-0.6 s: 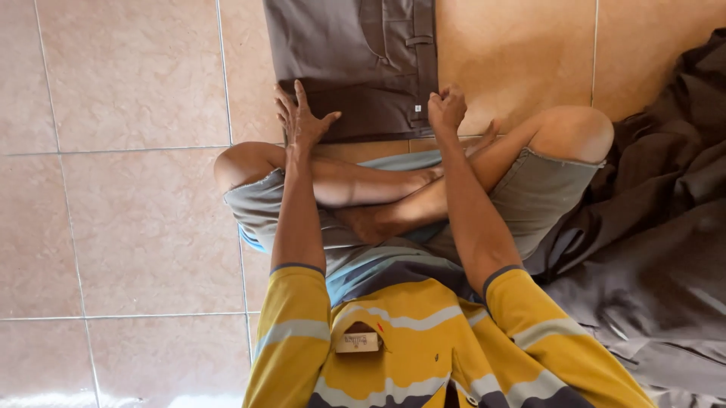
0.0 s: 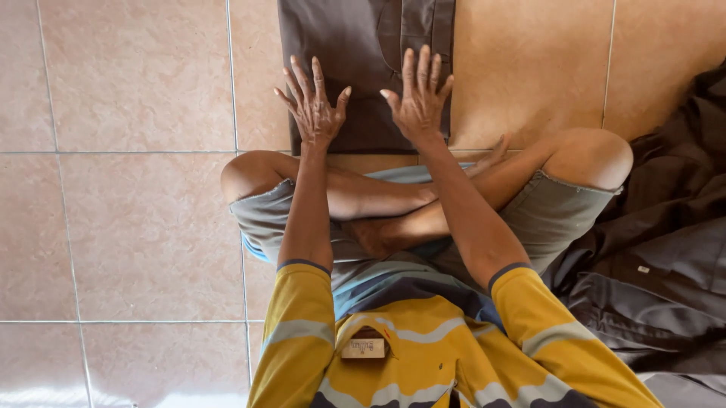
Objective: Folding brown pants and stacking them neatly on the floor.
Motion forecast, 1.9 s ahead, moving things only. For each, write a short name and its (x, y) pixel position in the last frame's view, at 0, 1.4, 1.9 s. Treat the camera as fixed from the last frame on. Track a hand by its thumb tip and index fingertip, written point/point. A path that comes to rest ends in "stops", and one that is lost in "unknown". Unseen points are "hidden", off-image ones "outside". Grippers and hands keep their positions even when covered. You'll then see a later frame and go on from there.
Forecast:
left hand: (349, 89)/(314, 60) (338, 77)/(300, 47) (305, 91)/(293, 94)
right hand: (385, 88)/(414, 53) (391, 93)/(422, 60) (442, 87)/(455, 88)

